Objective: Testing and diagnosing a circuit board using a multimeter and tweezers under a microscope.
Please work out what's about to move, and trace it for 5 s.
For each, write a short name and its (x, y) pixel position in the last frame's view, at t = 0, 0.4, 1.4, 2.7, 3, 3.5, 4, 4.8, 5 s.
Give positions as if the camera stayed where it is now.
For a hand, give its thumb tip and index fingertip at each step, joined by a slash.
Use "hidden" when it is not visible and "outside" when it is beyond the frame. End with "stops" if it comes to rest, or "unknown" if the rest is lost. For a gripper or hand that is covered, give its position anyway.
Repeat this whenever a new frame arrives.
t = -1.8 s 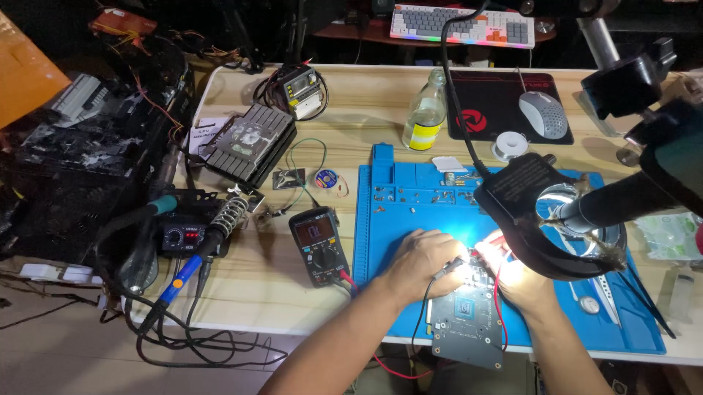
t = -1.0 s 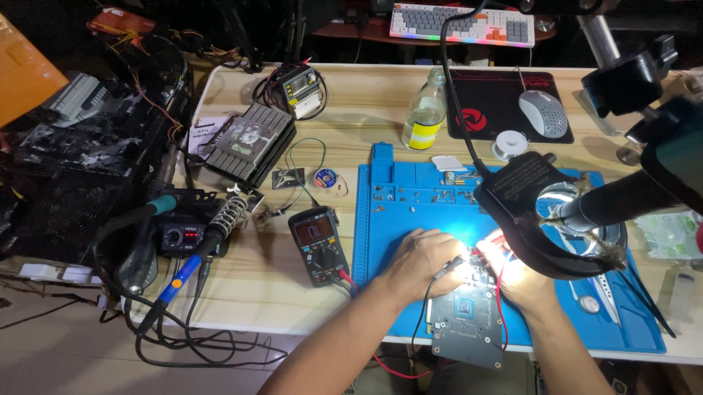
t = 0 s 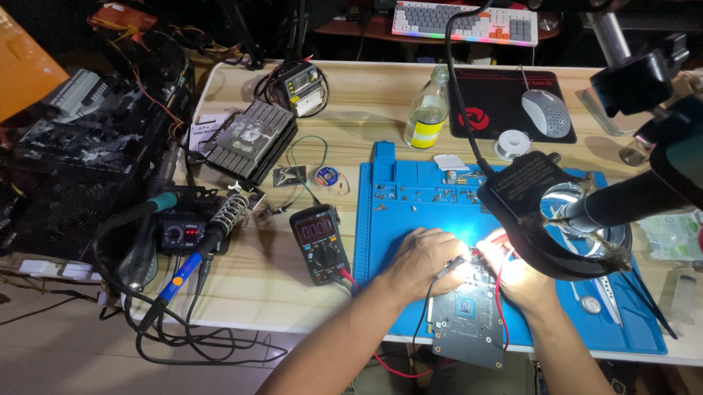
red multimeter probe: (493, 244) (495, 245) (491, 243) (494, 242) (495, 241) (494, 243) (550, 279) outside outside
left hand: (463, 266)/(447, 266) (465, 268)/(448, 267) (466, 268)/(451, 265) (467, 269)/(449, 265) (467, 267)/(448, 265) (467, 272)/(449, 265) (458, 273)/(447, 262) (449, 258)/(448, 263) (450, 259)/(445, 263)
right hand: (468, 239)/(490, 239) (473, 243)/(493, 246) (477, 242)/(487, 250) (473, 244)/(489, 243) (477, 243)/(489, 244) (480, 239)/(497, 250) (532, 268)/(533, 261) outside outside

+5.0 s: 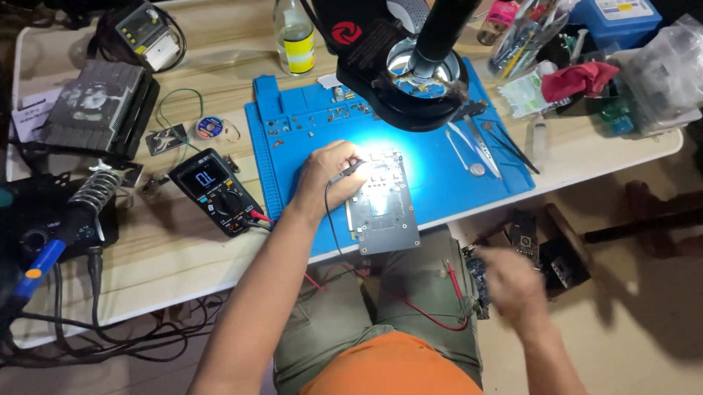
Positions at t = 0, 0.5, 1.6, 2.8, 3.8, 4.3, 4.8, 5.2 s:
black tweezers: (512, 147) (520, 154) (542, 145) (474, 175) (415, 188) (410, 181) (408, 177) (404, 171)
right hand: (493, 262)/(478, 252) (534, 171)/(539, 156) (562, 153)/(565, 143) (483, 174)/(482, 169) (402, 189)/(408, 181) (399, 180)/(402, 175) (396, 177)/(400, 170) (391, 172)/(393, 168)

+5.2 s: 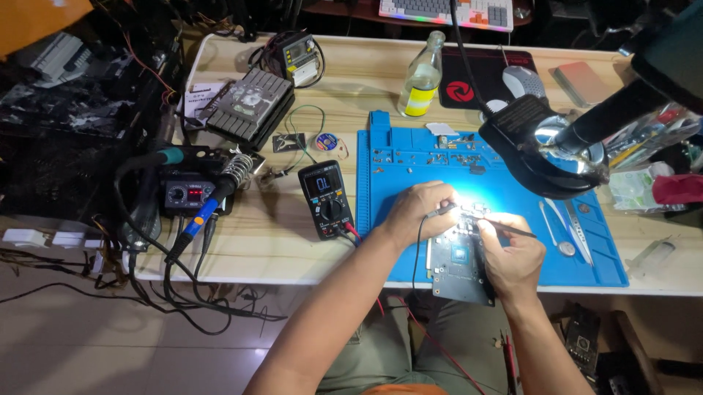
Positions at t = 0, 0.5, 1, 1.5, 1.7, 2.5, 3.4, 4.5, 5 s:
black multimeter probe: (442, 210) (440, 208) (440, 211) (440, 211) (441, 210) (440, 210) (433, 205) (433, 269) (433, 269)
black tweezers: (501, 226) (504, 228) (501, 221) (500, 221) (500, 221) (500, 220) (501, 220) (513, 217) (484, 165)
left hand: (451, 216)/(448, 209) (450, 213)/(444, 209) (449, 215)/(444, 211) (448, 215)/(444, 211) (447, 215)/(444, 212) (447, 215)/(444, 211) (446, 200)/(448, 197) (401, 179)/(406, 187) (359, 129)/(362, 133)
right hand: (481, 223)/(484, 220) (482, 223)/(487, 222) (481, 219)/(486, 218) (480, 220)/(484, 217) (480, 220)/(484, 217) (479, 220)/(484, 218) (478, 221)/(484, 218) (487, 213)/(493, 214) (458, 164)/(462, 164)

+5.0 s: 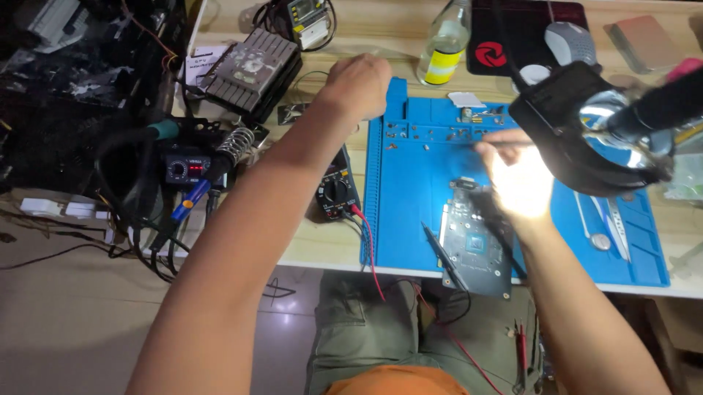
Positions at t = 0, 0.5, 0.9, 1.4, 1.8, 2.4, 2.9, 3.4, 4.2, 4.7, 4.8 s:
black tweezers: (507, 144) (434, 92) (428, 89) (432, 88) (432, 90) (434, 93) (443, 91) (474, 115) (529, 171) (556, 182) (573, 186)
left hand: (369, 99)/(372, 104) (370, 99)/(376, 99) (365, 99)/(370, 104) (363, 102)/(368, 106) (360, 102)/(367, 106) (367, 102)/(372, 105) (370, 105)/(379, 107) (427, 96)/(432, 107) (489, 176)/(494, 163) (481, 162)/(480, 166) (473, 141)/(470, 151)
right hand: (478, 142)/(483, 142) (415, 100)/(417, 102) (406, 100)/(408, 104) (409, 100)/(411, 102) (410, 101)/(413, 98) (416, 103)/(417, 96) (426, 95)/(430, 91) (459, 121)/(463, 109) (525, 170)/(525, 168) (536, 182)/(534, 176) (552, 181)/(550, 178)

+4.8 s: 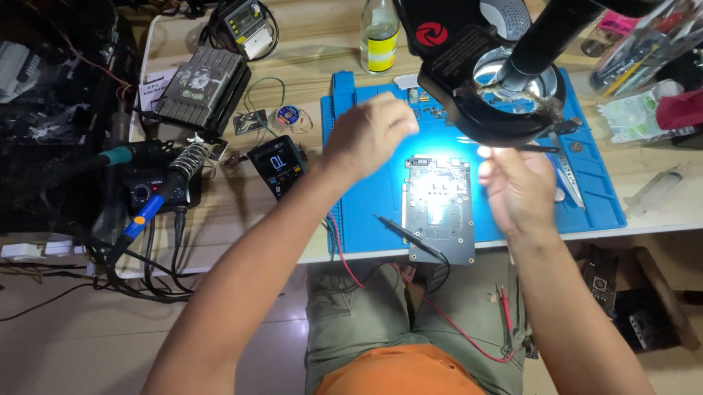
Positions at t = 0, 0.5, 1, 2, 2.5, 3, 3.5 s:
red multimeter probe: (506, 311) (506, 311) (506, 311) (506, 311) (506, 311) (509, 306) (543, 280)
black multimeter probe: (405, 234) (405, 234) (405, 234) (405, 234) (415, 241) (425, 221) (419, 160)
black tweezers: (507, 146) (557, 169) (554, 170) (540, 165) (504, 177) stops
blue mat compartment lid: (343, 82) (343, 82) (343, 83) (349, 102) stops
left hand: (410, 120)/(411, 130) (344, 71)/(326, 86) (326, 83)/(330, 91) (363, 95)/(338, 102) (388, 228)/(402, 228) (417, 211)/(426, 210) (430, 172)/(426, 160)
right hand: (495, 146)/(493, 143) (538, 161)/(539, 157) (536, 165)/(538, 159) (528, 167)/(524, 152) (537, 204)/(542, 199) (504, 311)/(504, 310) (529, 275)/(524, 273)

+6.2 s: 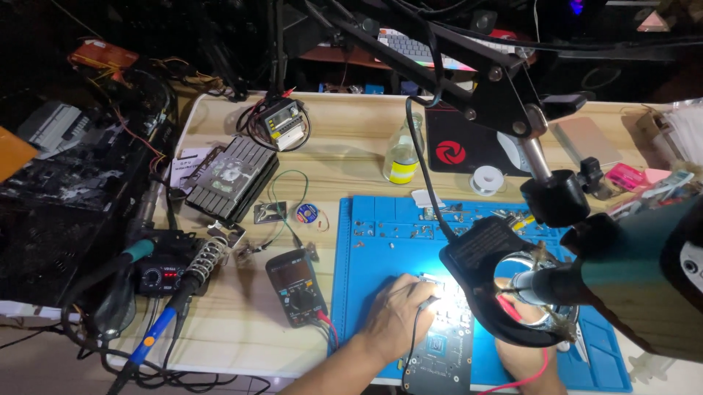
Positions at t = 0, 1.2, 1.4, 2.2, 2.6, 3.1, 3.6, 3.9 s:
red multimeter probe: (506, 305) (462, 296) stops
right hand: (509, 334)/(505, 323) (490, 319)/(489, 307) (489, 317)/(487, 305) (484, 314)/(484, 302) (483, 313)/(482, 300) (480, 311)/(480, 298) stops

